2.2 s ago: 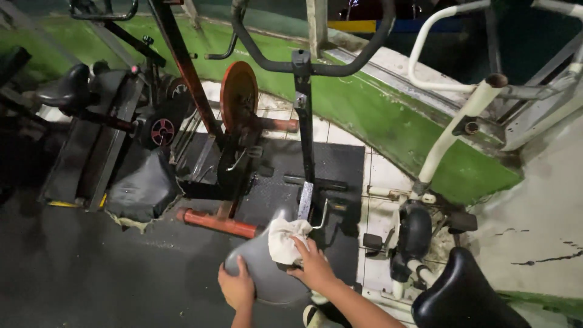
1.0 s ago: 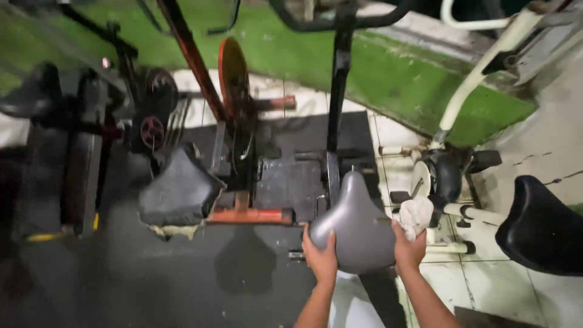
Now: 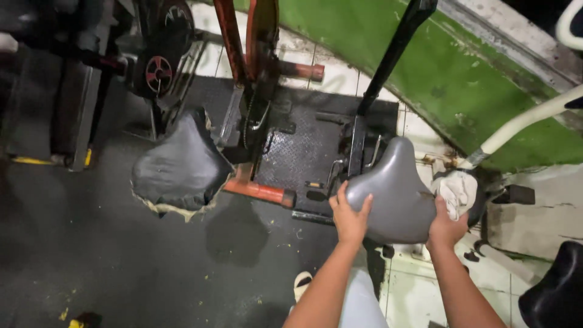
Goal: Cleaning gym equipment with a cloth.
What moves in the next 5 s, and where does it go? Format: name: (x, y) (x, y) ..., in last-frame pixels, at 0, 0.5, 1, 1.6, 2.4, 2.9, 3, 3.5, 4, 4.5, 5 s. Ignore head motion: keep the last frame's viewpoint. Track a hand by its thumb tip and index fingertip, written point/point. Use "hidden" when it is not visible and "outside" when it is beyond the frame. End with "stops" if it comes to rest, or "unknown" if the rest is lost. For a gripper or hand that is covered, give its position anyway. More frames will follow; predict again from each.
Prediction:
white cloth: (456, 192) (457, 174) (428, 167) (451, 139) (424, 187) (407, 185) (407, 185) (420, 200) (436, 209) (442, 219) (432, 188)
black exercise bike with gray seat: (358, 146) (371, 128) (375, 143) stops
left hand: (370, 199)/(344, 184) (366, 189)/(351, 176) (377, 197)/(361, 184) (382, 196)/(365, 178) (423, 206)/(404, 180) (427, 189)/(405, 167) (426, 188)/(409, 167) (428, 218)/(415, 184) (425, 236)/(417, 211) (442, 248)/(464, 224) (437, 197)/(426, 167)
right hand: (440, 200)/(456, 201) (442, 191)/(451, 189) (428, 195)/(434, 175) (476, 135)/(459, 125) (414, 202)/(445, 182) (404, 167)/(406, 175) (404, 167)/(404, 173) (418, 198)/(438, 188) (419, 228)/(448, 207) (442, 235)/(451, 223) (429, 184)/(431, 186)

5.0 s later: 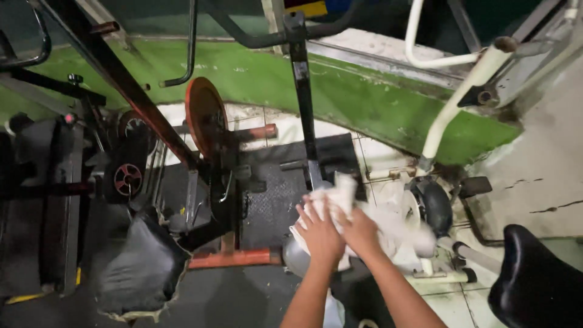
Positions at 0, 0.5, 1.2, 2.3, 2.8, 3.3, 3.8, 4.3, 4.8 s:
white cloth: (344, 214) (331, 196) (353, 287) (132, 251) (143, 242) (164, 221) (153, 212) (163, 242) (200, 232)
left hand: (347, 222)/(331, 196) (333, 205)/(318, 191) (329, 316)/(313, 289) (106, 259)/(89, 255) (140, 249)/(117, 240) (158, 205)/(151, 203) (157, 224)/(141, 202) (159, 264)/(148, 240) (189, 242)/(188, 215)
right hand: (340, 211)/(350, 212) (328, 200)/(342, 184) (335, 313)/(340, 290) (164, 230)/(171, 214) (141, 246)/(171, 218) (161, 197)/(181, 203) (158, 208)/(171, 198) (164, 256)/(187, 237) (219, 222)/(230, 231)

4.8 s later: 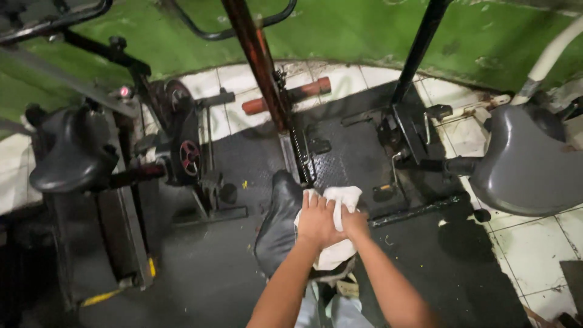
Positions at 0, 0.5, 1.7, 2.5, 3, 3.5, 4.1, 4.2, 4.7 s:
white cloth: (335, 219) (335, 235) (300, 237) (303, 251) (323, 257) (334, 249) (335, 258) (325, 265) (240, 289)
left hand: (350, 234)/(330, 202) (340, 253)/(333, 230) (300, 216)/(280, 201) (307, 273)/(285, 248) (319, 280)/(304, 255) (354, 299)/(331, 242) (328, 294)/(326, 262) (312, 295)/(316, 272) (249, 307)/(238, 285)
right hand: (343, 204)/(350, 211) (342, 242)/(344, 223) (274, 203)/(298, 180) (296, 258)/(315, 229) (317, 269)/(353, 246) (338, 251)/(375, 246) (335, 268)/(374, 272) (326, 278)/(364, 284) (227, 318)/(238, 297)

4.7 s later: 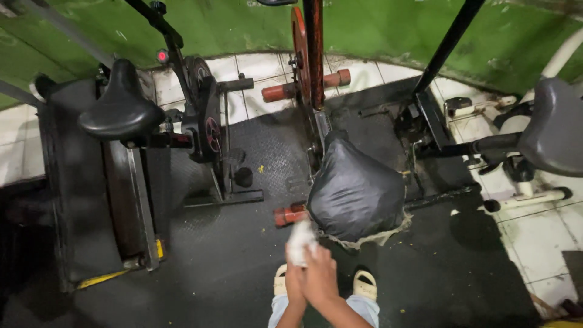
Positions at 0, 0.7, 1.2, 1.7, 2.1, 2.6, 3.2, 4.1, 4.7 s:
white cloth: (302, 242) (355, 206) (360, 165) (336, 159) (370, 164) (398, 190) (374, 203) (361, 153) (342, 133)
left hand: (306, 264)/(292, 244) (367, 206)/(330, 195) (360, 153)/(345, 161) (373, 145)/(361, 146) (414, 174)/(398, 177) (441, 236)/(449, 202) (398, 241)/(390, 205) (372, 143)/(349, 133) (327, 125)/(321, 135)
right hand: (299, 264)/(307, 244) (384, 196)/(395, 180) (387, 195)/(409, 176) (390, 195)/(405, 177) (399, 196)/(424, 181) (460, 236)/(471, 223) (411, 215)/(417, 202) (378, 184)/(393, 160) (377, 180)/(387, 157)

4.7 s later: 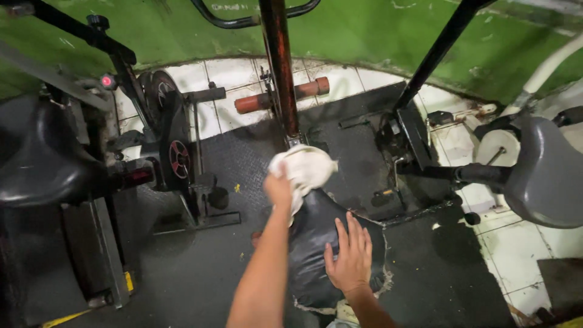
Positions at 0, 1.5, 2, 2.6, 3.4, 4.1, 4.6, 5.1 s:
white cloth: (302, 171) (302, 239) (304, 227) (306, 225) (329, 221) (322, 204) (333, 181) (335, 247)
left hand: (284, 164)/(280, 172) (339, 244)/(316, 206) (325, 215)/(307, 188) (337, 241)/(310, 206) (339, 234)/(304, 217) (325, 190)/(294, 178) (327, 186)/(315, 173) (346, 277)/(329, 241)
right hand: (329, 244)/(340, 218) (296, 229)/(323, 200) (297, 201)/(314, 202) (314, 225)/(322, 200) (345, 216)/(383, 208) (327, 179)/(329, 192) (333, 182)/(353, 167) (352, 265)/(363, 256)

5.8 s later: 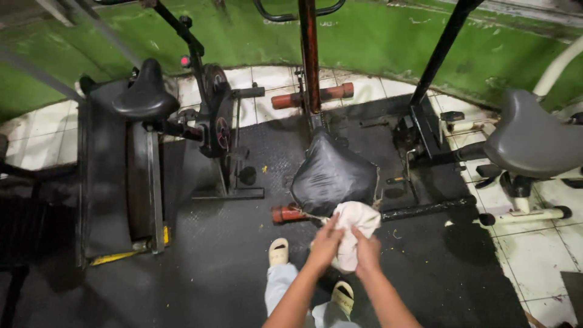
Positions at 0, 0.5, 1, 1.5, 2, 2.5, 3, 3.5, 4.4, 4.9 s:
white cloth: (352, 231) (371, 210) (355, 191) (358, 183) (340, 172) (317, 37) outside outside outside outside
left hand: (342, 232)/(336, 217) (309, 227)/(313, 213) (267, 194)/(270, 190) (273, 152)/(276, 146) (296, 121)/(300, 115) outside outside outside outside outside
right hand: (356, 226)/(357, 221) (331, 209)/(357, 199) (314, 183)/(347, 164) (316, 185)/(338, 152) (303, 169)/(321, 143) (299, 41)/(315, 34) outside outside outside outside

